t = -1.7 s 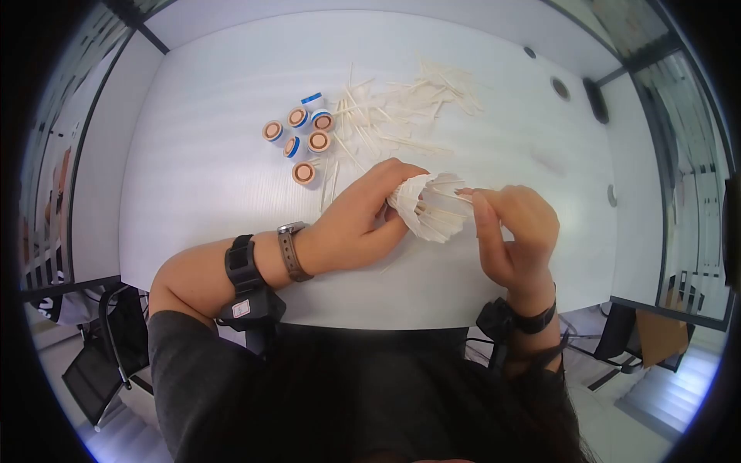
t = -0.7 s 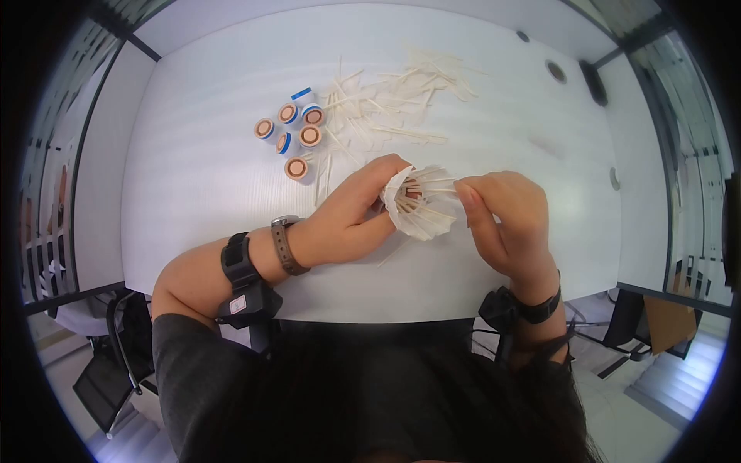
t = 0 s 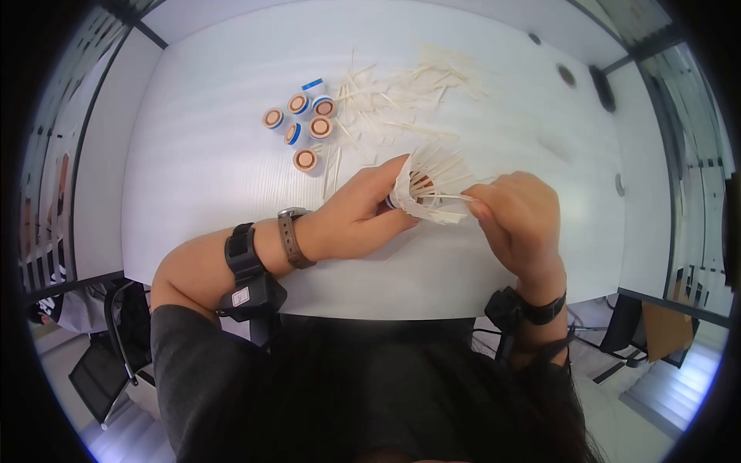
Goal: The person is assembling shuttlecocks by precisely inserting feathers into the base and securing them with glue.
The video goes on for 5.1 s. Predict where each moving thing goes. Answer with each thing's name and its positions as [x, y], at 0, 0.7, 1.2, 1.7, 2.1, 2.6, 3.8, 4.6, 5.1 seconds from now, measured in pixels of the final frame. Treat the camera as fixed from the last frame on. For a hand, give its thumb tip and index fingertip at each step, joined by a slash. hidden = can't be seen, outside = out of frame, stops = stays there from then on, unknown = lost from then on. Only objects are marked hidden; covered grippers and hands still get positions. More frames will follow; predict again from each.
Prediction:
white feather shuttlecock: [428, 188] [431, 210] [431, 209] [429, 205] [428, 207] [432, 204] [435, 206] [432, 247] [437, 277]
left hand: [414, 218]/[438, 177] [409, 212]/[434, 190] [409, 213]/[431, 187] [411, 210]/[427, 187] [406, 210]/[428, 189] [415, 215]/[432, 190] [405, 206]/[439, 186] [426, 242]/[434, 217] [416, 251]/[433, 243]
right hand: [457, 203]/[475, 201] [462, 200]/[475, 208] [459, 199]/[474, 217] [452, 197]/[469, 215] [453, 201]/[471, 219] [458, 190]/[472, 208] [455, 195]/[451, 201] [465, 165]/[454, 152] [435, 168]/[424, 138]

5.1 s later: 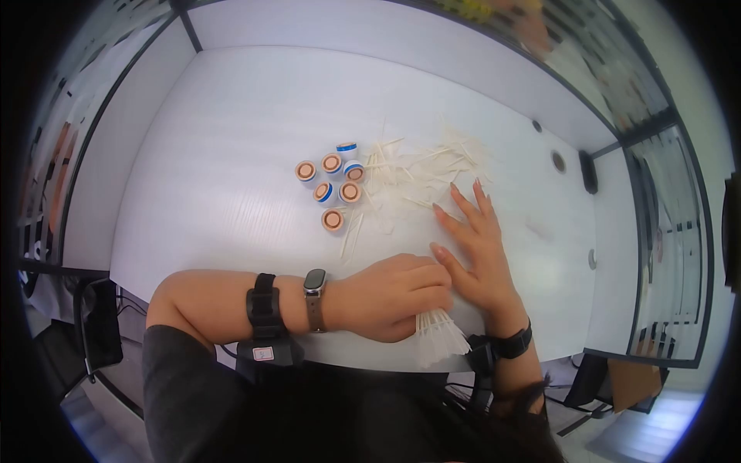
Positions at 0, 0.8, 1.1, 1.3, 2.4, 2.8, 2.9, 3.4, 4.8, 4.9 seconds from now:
white feather shuttlecock: [439, 337] [440, 335] [439, 334] [440, 322] [428, 271] [416, 288] [412, 281] [417, 290] [402, 279] [402, 278]
white feather: [430, 208] hidden hidden hidden [465, 217] [462, 231] [463, 239] [458, 259] [469, 256] [470, 255]
left hand: [421, 314]/[439, 309] [427, 317]/[439, 310] [419, 313]/[439, 307] [416, 304]/[440, 297] [435, 282]/[428, 258] [439, 290]/[416, 264] [440, 287]/[414, 257] [438, 293]/[451, 248] [443, 277]/[431, 273] [443, 277]/[432, 273]
right hand: [443, 245]/[438, 217] [423, 250]/[430, 213] [422, 248]/[431, 212] [433, 248]/[438, 212] [499, 219]/[474, 213] [522, 225]/[486, 242] [522, 228]/[489, 248] [520, 243]/[491, 261] [531, 243]/[501, 248] [532, 245]/[504, 245]

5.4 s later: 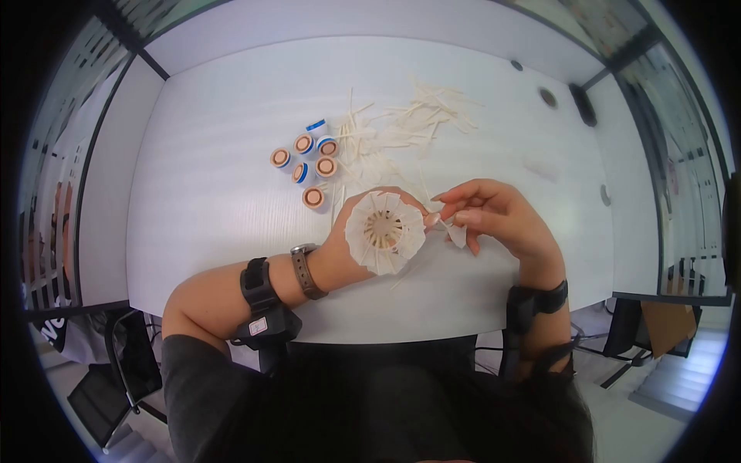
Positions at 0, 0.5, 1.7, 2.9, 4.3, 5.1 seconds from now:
white feather shuttlecock: [384, 233] [383, 232] [392, 236] [397, 243] [406, 239] [407, 242]
white feather: [450, 226] [464, 208] [463, 209] [460, 215] [468, 216] [465, 204]
left hand: [430, 228]/[418, 224] [427, 233]/[420, 222] [432, 242]/[425, 204] [429, 258]/[423, 235] [433, 258]/[426, 240] [431, 255]/[422, 244]
right hand: [463, 216]/[442, 202] [460, 214]/[457, 222] [466, 206]/[469, 208] [465, 201]/[471, 205] [471, 207]/[479, 211] [453, 221]/[451, 221]

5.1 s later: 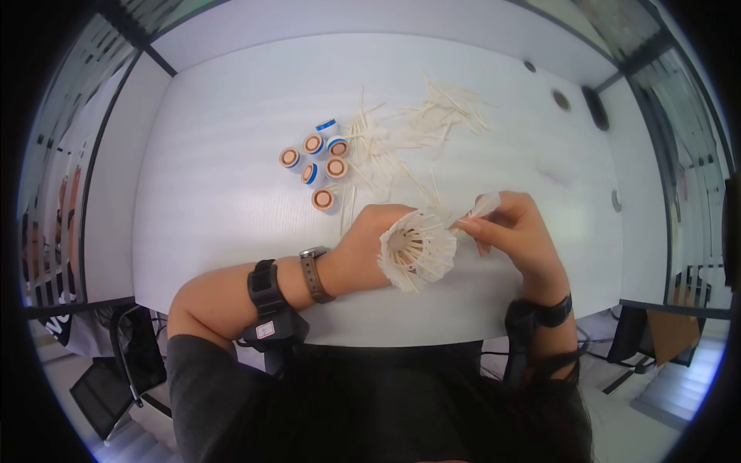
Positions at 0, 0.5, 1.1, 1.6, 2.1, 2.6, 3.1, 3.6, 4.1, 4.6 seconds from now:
white feather shuttlecock: [417, 248] [416, 245] [418, 243] [417, 245] [422, 243] [441, 225] stops
white feather: [477, 211] [483, 206] [482, 210] [480, 220] [485, 203] [500, 196] [497, 201] [490, 204] [493, 204] [493, 221]
left hand: [441, 261]/[432, 250] [432, 259]/[437, 243] [444, 264]/[442, 244] [430, 264]/[439, 242] [444, 265]/[428, 242] [434, 245]/[442, 197] [435, 249]/[440, 202] [435, 245]/[443, 199] stops
right hand: [464, 227]/[463, 227] [467, 219]/[474, 224] [466, 224]/[467, 228] [464, 230]/[468, 234] [479, 205]/[477, 205] [497, 196]/[488, 195] [496, 198]/[484, 203] [485, 204]/[475, 209] [485, 204]/[483, 216] [483, 217]/[481, 211]

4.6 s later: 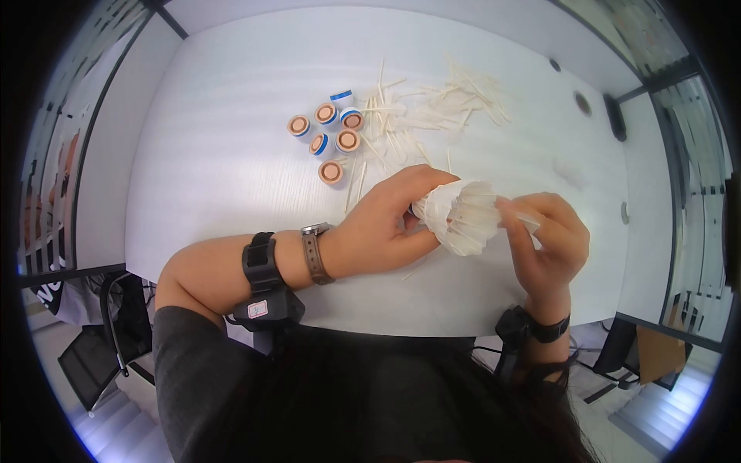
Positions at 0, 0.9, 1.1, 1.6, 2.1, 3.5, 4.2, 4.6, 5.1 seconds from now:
white feather shuttlecock: [459, 215] [457, 224] [457, 223] [457, 213] [458, 216] [458, 246] [456, 254] [458, 238] [452, 240]
white feather: [513, 215] [510, 219] [510, 217] [508, 218] [506, 220] [493, 235] [485, 239] [491, 221] [483, 220]
left hand: [445, 231]/[463, 189] [443, 236]/[466, 197] [444, 236]/[464, 195] [447, 233]/[460, 187] [447, 237]/[465, 194] [444, 255]/[460, 220] [446, 265]/[462, 232] [445, 246]/[458, 215] [436, 246]/[456, 215]
right hand: [503, 210]/[503, 203] [528, 218]/[520, 217] [528, 211]/[530, 221] [516, 214]/[524, 217] [519, 215]/[527, 221] [495, 236]/[507, 245] [491, 248]/[495, 254] [502, 230]/[503, 233] [494, 232]/[495, 235]

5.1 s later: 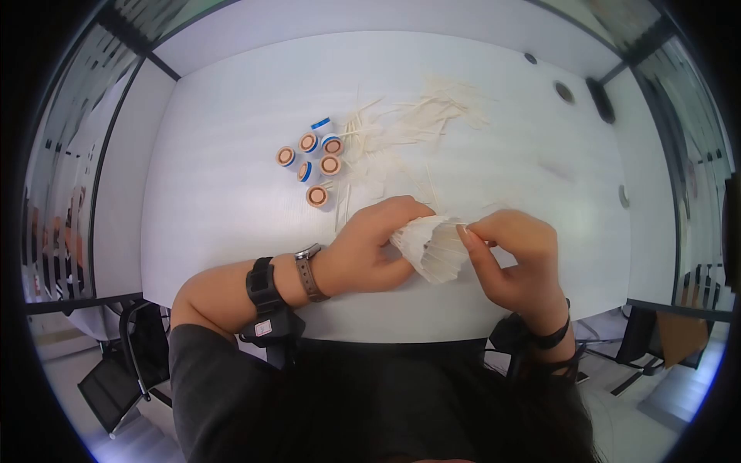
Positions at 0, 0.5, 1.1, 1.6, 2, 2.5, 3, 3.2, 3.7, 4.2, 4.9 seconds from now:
white feather shuttlecock: [432, 247] [426, 249] [425, 240] [435, 238] [442, 239] [445, 246] [441, 252] [444, 251] [439, 222] [422, 203] [461, 237]
left hand: [417, 254]/[433, 223] [415, 256]/[433, 224] [416, 253]/[434, 222] [421, 254]/[439, 218] [422, 251]/[440, 219] [420, 248]/[445, 224] [419, 253]/[449, 229] [423, 252]/[449, 225] [424, 247]/[435, 205] [425, 245]/[443, 206] [439, 292]/[446, 238]
right hand: [467, 235]/[468, 238] [463, 241]/[468, 244] [460, 232]/[465, 236] [467, 225]/[471, 230] [452, 236]/[453, 236] [456, 235]/[458, 240] [453, 241]/[455, 246] [455, 237]/[457, 240] [486, 195]/[478, 215] [451, 233]/[452, 191] [445, 271]/[444, 207]

